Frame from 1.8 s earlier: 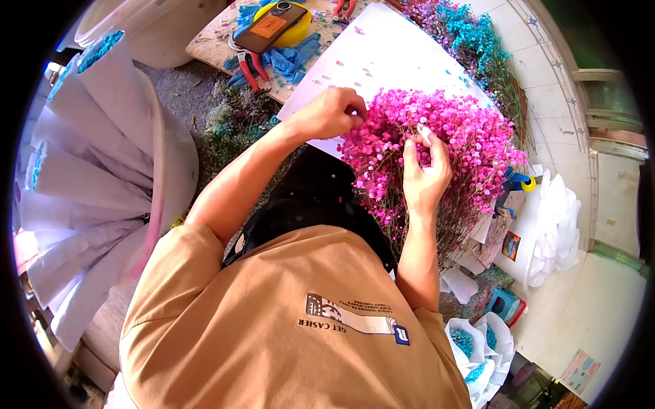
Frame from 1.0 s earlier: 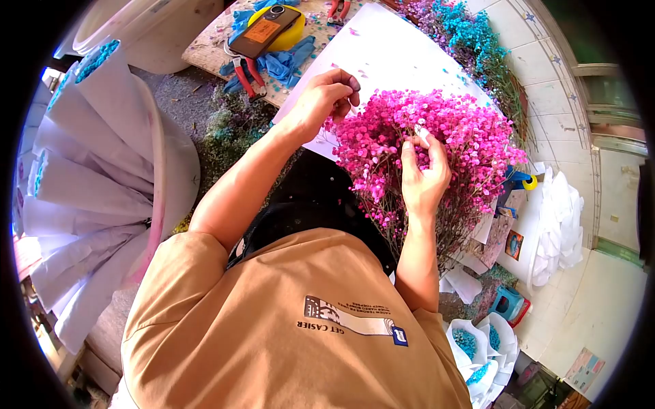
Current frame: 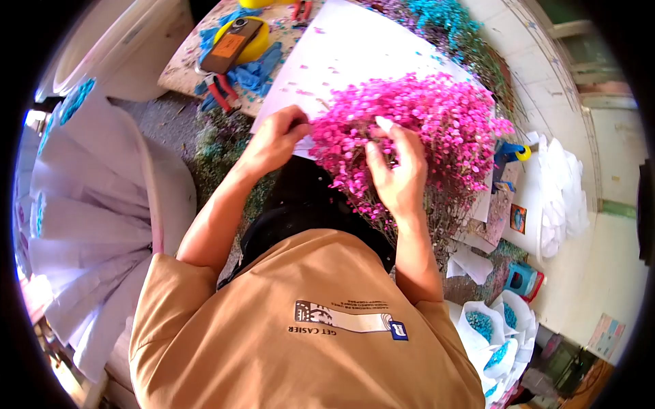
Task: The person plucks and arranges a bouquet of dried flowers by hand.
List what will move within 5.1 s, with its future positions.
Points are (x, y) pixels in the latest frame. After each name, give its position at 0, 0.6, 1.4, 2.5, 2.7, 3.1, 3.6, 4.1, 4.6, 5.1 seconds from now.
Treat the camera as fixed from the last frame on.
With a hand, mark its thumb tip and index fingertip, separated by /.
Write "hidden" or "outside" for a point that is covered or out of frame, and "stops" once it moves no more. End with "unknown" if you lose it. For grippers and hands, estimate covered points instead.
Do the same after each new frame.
pink dried baby's breath bouquet: (414, 138) (412, 140) (432, 210) (440, 212) (435, 211) (448, 215) (446, 219) (434, 216) (432, 208) (444, 212)
left hand: (309, 129)/(306, 125) (358, 162)/(357, 146) (389, 190)/(401, 182) (420, 242)/(433, 239) (436, 217)/(442, 217) (438, 225)/(442, 220) (455, 216)/(465, 210) (461, 216)/(457, 224) (445, 235)/(447, 239) (437, 246)/(443, 238)
right hand: (374, 143)/(382, 119) (478, 140)/(472, 133) (479, 251)/(483, 226) (466, 245)/(472, 227) (465, 245)/(471, 225) (460, 248)/(467, 226) (457, 247)/(461, 227) (457, 247)/(469, 221) (453, 245)/(468, 218) (452, 243)/(468, 218)

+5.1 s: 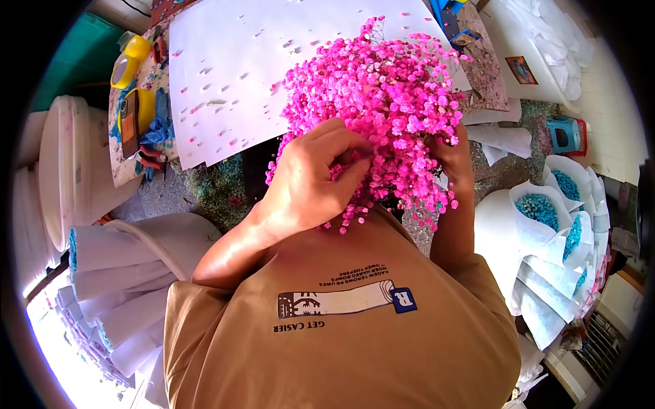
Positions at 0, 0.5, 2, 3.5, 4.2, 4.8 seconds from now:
pink dried baby's breath bouquet: (372, 115) (371, 117) (368, 112) (376, 135) (362, 135) (362, 142)
left hand: (362, 165)/(366, 151) (364, 163)/(365, 147) (411, 181)/(414, 169) (423, 111)/(418, 106) (392, 85)/(388, 95) (420, 104)/(408, 76)
right hand: (423, 139)/(431, 99) (423, 142)/(429, 103) (406, 147)/(422, 98) (401, 161)/(417, 115) (395, 166)/(410, 116) (389, 171)/(408, 120)

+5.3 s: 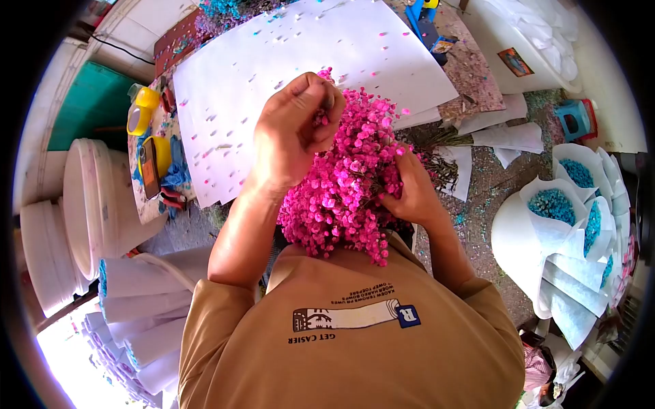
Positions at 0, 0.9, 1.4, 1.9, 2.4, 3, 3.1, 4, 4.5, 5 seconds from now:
pink dried baby's breath bouquet: (343, 169) (325, 155) (346, 175) (350, 175) stops
left hand: (324, 93)/(327, 101) (380, 206)/(380, 201) (334, 146)/(331, 139) (336, 167)/(336, 159) (310, 156)/(318, 163) (325, 171)/(326, 160) (324, 172)/(325, 162) (306, 170)/(310, 162) (284, 156)/(294, 163) (293, 162)/(299, 165)
right hand: (381, 194)/(388, 140) (385, 200)/(394, 153) (392, 203)/(410, 160) (388, 205)/(408, 157) (387, 202)/(406, 155) (386, 203)/(398, 157) (387, 202)/(399, 157) (392, 199)/(404, 160) stops

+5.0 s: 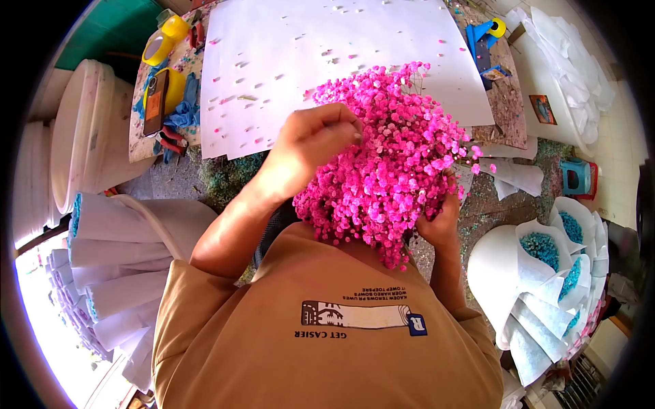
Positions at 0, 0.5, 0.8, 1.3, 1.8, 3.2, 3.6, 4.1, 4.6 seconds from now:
left hand: (352, 135)/(354, 141) (361, 148)/(363, 135) (361, 139)/(361, 132) (359, 108)/(368, 106) (358, 78)/(356, 74) (409, 82)/(397, 79) (393, 72)/(393, 73) (364, 49)/(363, 64) (288, 108)/(296, 116)
right hand: (413, 201)/(437, 168) (413, 202)/(439, 166) (413, 208)/(437, 166) (412, 209)/(437, 168) (412, 209)/(439, 168) (412, 206)/(437, 168) (413, 205)/(436, 167) (412, 204)/(443, 166) (421, 205)/(457, 166)

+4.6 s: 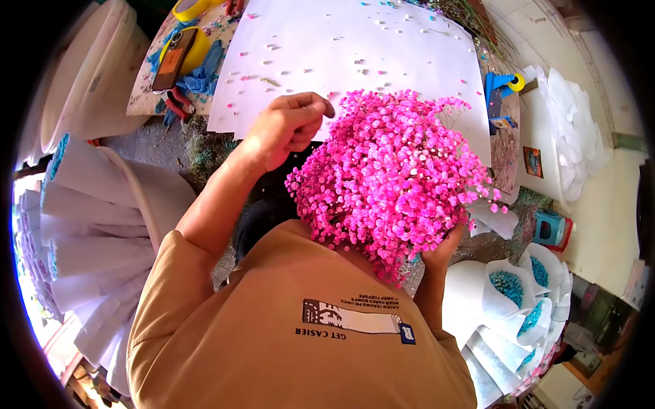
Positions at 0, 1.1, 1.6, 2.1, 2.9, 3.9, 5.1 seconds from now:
left hand: (325, 104)/(330, 114) (355, 98)/(358, 93) (340, 83)/(344, 96) (359, 113)/(362, 107) (342, 86)/(342, 94) (347, 117)/(344, 113) (336, 136)/(341, 124)

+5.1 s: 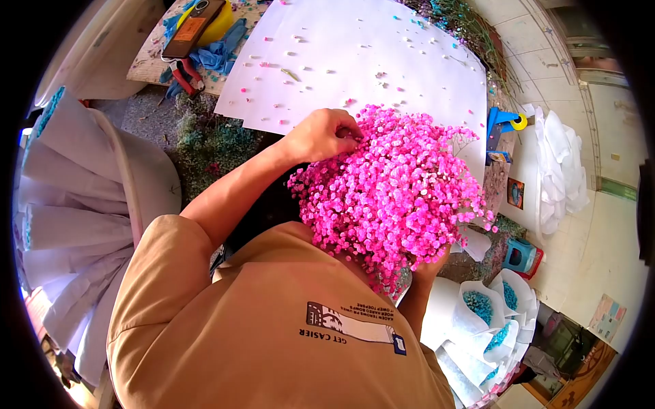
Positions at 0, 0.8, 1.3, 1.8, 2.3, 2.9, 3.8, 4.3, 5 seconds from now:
left hand: (354, 145)/(359, 134) (350, 151)/(345, 144) (356, 134)/(359, 133) (375, 109)/(376, 112) (369, 109)/(368, 118) (338, 109)/(338, 124) (370, 169)/(373, 157) (366, 135)/(367, 144) (366, 175)/(365, 165)

